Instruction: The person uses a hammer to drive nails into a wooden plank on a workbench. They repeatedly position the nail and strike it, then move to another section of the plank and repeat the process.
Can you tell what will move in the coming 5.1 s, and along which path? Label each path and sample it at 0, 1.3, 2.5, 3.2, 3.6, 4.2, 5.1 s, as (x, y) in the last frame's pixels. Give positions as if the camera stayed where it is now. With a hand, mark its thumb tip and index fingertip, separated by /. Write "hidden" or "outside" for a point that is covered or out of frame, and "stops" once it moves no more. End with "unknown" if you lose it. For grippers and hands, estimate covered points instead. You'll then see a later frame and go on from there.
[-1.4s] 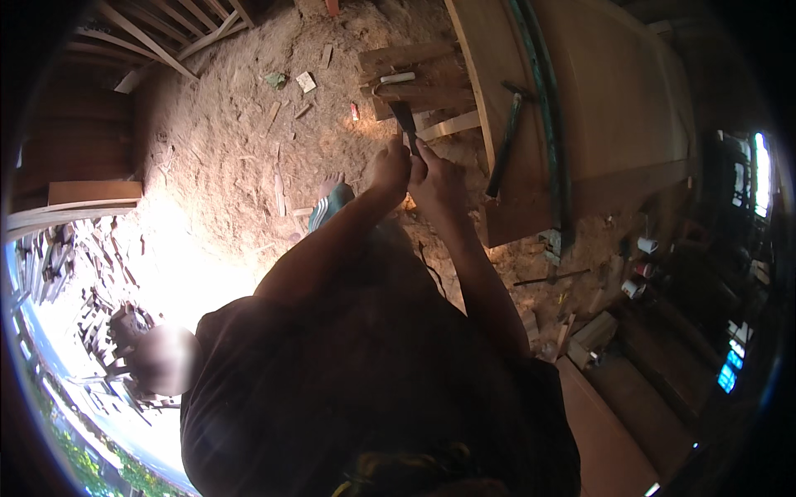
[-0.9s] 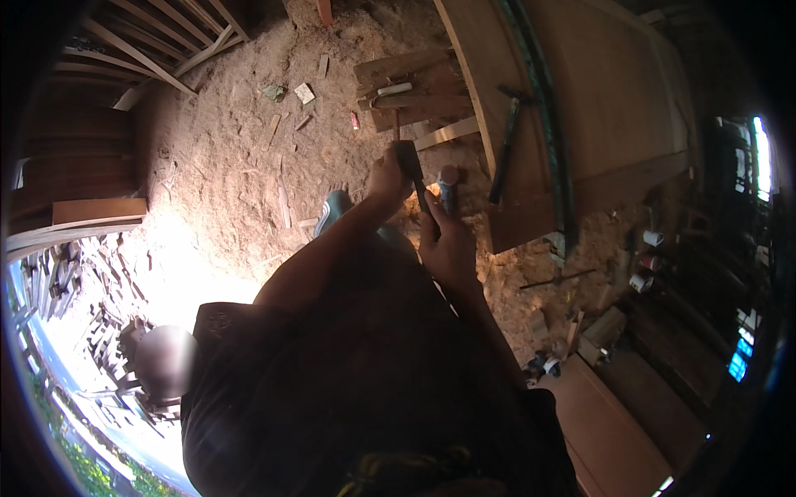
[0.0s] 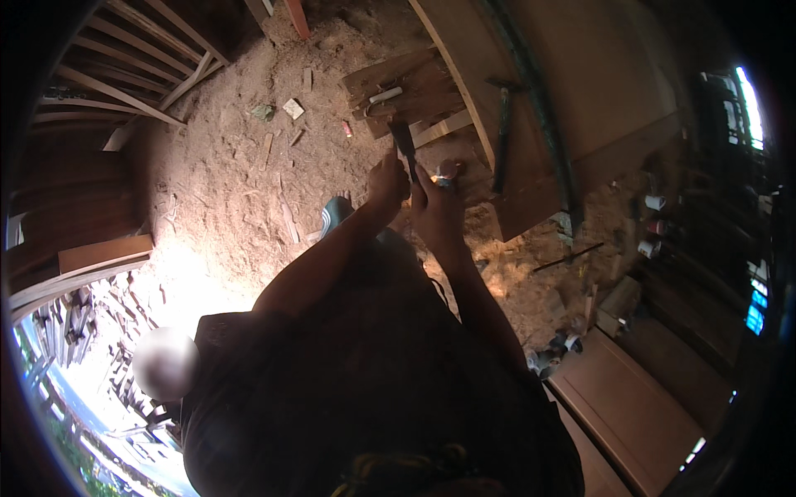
wide-bladed chisel: (410, 162) (406, 185) (404, 182) (403, 161) (398, 178) (399, 178) (405, 156)
right hand: (415, 185)/(418, 168) (401, 214)/(414, 187) (397, 215)/(410, 193) (399, 182)/(408, 161) (394, 205)/(405, 182) (396, 201)/(406, 180) (397, 177)/(406, 152)

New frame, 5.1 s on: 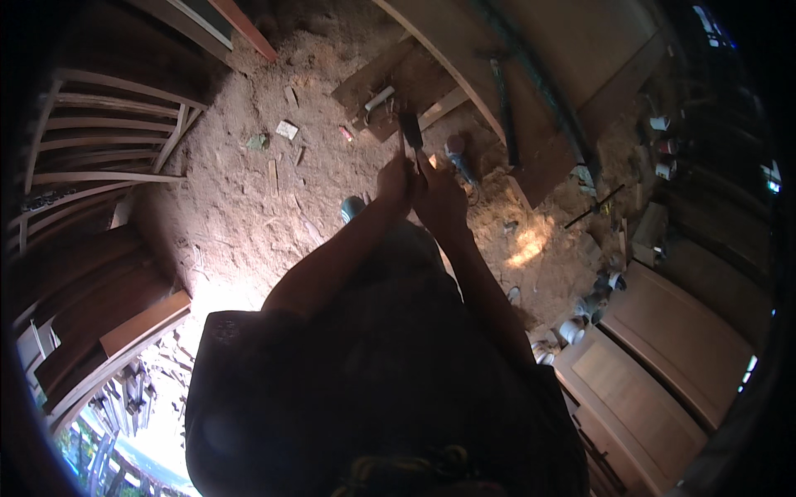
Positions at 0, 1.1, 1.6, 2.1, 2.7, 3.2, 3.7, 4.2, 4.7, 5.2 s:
wide-bladed chisel: (417, 155) (416, 179) (423, 182) (413, 152) (418, 157) (417, 172) (429, 117) (437, 97) stops
thin wooden peg: (402, 144) hidden (396, 150) (401, 151) (401, 151) (391, 151) (379, 152) (371, 158) (422, 142) (541, 106)
green-handled hammer: (505, 107) (505, 107) (505, 107) (505, 107) (505, 107) (505, 107) (505, 107) (505, 107) (506, 108) (547, 270)
left hand: (400, 152)/(410, 164) (399, 156)/(410, 169) (391, 158)/(404, 170) (403, 153)/(413, 164) (401, 158)/(412, 166) (405, 161)/(413, 168) (373, 171)/(382, 171) (360, 180)/(373, 168) (436, 148)/(440, 133) (553, 117)/(545, 117)
right hand: (415, 177)/(417, 151) (418, 194)/(422, 168) (429, 210)/(433, 188) (416, 177)/(419, 156) (423, 183)/(423, 159) (421, 196)/(421, 172) (435, 144)/(444, 121) (453, 126)/(474, 98) (498, 136)/(504, 134) (526, 284)/(522, 293)

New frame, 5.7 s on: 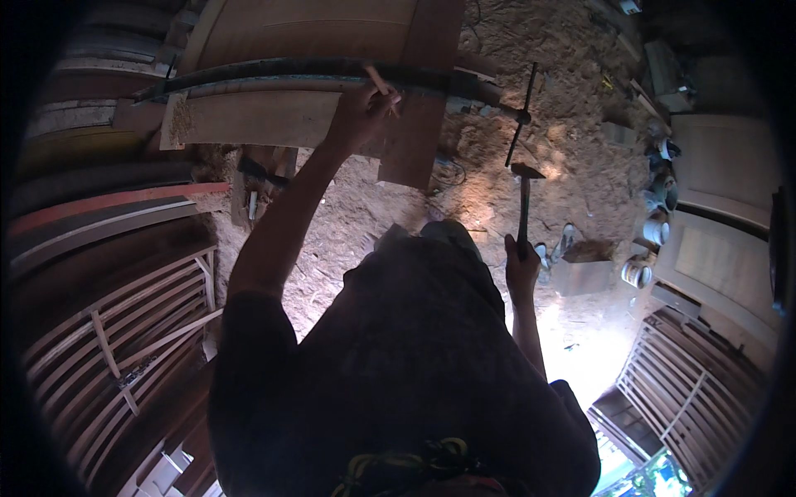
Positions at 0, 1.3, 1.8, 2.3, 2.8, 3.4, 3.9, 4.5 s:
thin wooden peg: (382, 88) (411, 81) (413, 86) (416, 87) (413, 94) stops
green-handled hammer: (524, 212) (476, 122) (471, 147) (501, 153) (550, 212) (526, 202) (447, 129) (520, 122)
left hand: (395, 98)/(392, 94) (414, 103)/(412, 98) (420, 103)/(418, 98) (417, 105)/(413, 98) (364, 149)/(372, 151) (365, 133)/(392, 118) (360, 132)/(384, 113) (354, 137)/(391, 118)
right hand: (508, 237)/(511, 251) (489, 154)/(492, 149) (555, 170)/(548, 173) (485, 166)/(501, 154) (535, 246)/(538, 260) (524, 242)/(527, 249) (476, 164)/(486, 163) (527, 183)/(535, 189)

